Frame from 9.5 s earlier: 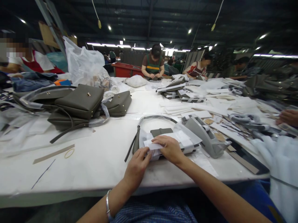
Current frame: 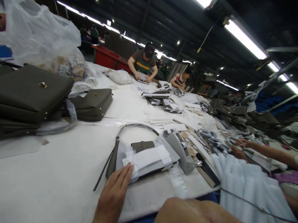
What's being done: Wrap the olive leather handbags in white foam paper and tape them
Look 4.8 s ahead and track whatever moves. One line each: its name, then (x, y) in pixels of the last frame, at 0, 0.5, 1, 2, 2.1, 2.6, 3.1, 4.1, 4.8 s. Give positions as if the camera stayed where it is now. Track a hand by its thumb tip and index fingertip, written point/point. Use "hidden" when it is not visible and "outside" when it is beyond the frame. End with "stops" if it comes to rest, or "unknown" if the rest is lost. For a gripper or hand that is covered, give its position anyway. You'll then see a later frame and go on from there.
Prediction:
olive handbag wrapped in white foam paper: (142, 159) (142, 160) (144, 158) (143, 160) (143, 160) (144, 160) (142, 160) (141, 155) (142, 137)
left hand: (121, 185)/(132, 168) (122, 184)/(132, 168) (124, 183)/(133, 167) (123, 182)/(132, 168) (123, 181)/(132, 168) (122, 181)/(132, 167) (121, 182)/(132, 167) (117, 149)/(114, 141) (191, 148)/(187, 143)

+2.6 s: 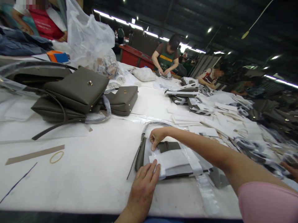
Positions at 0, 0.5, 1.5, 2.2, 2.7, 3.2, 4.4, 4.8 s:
olive handbag wrapped in white foam paper: (170, 160) (167, 160) (168, 154) (170, 136) stops
left hand: (150, 176)/(159, 165) (149, 176)/(159, 165) (147, 144)/(142, 136) (229, 159)/(222, 151) (220, 154)/(218, 146) (220, 153)/(216, 147) stops
right hand: (152, 151)/(155, 144) (152, 155)/(151, 142) (199, 153)/(200, 144) (172, 176)/(166, 170) (170, 174)/(164, 169) (172, 174)/(167, 169) (177, 174)/(171, 167) (177, 173)/(172, 167)

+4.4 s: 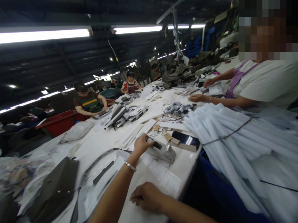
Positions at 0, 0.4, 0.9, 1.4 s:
left hand: (154, 142)/(149, 139) (154, 140)/(150, 139) (153, 140)/(151, 139) (156, 134)/(152, 137)

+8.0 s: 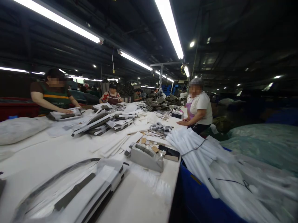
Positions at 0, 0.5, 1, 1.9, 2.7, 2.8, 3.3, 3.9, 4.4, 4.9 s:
plastic sleeve of clear tape rolls: hidden hidden (116, 168) (120, 170) (122, 169) (121, 169) (122, 169) (121, 173) (125, 171) (124, 176)
small black tape dispenser spool: hidden hidden (122, 192) (129, 184) (128, 183) (128, 184) (128, 183) hidden hidden hidden

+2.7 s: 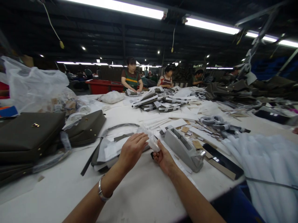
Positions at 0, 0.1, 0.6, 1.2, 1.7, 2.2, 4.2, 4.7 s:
plastic sleeve of clear tape rolls: (150, 140) (149, 140) (151, 141) (149, 143) (151, 143) (150, 146) outside outside
left hand: (146, 143)/(149, 140) (146, 143)/(148, 139) (144, 146)/(150, 145) (149, 151)/(150, 135) (155, 153)/(154, 138) (151, 151)/(149, 139) outside outside

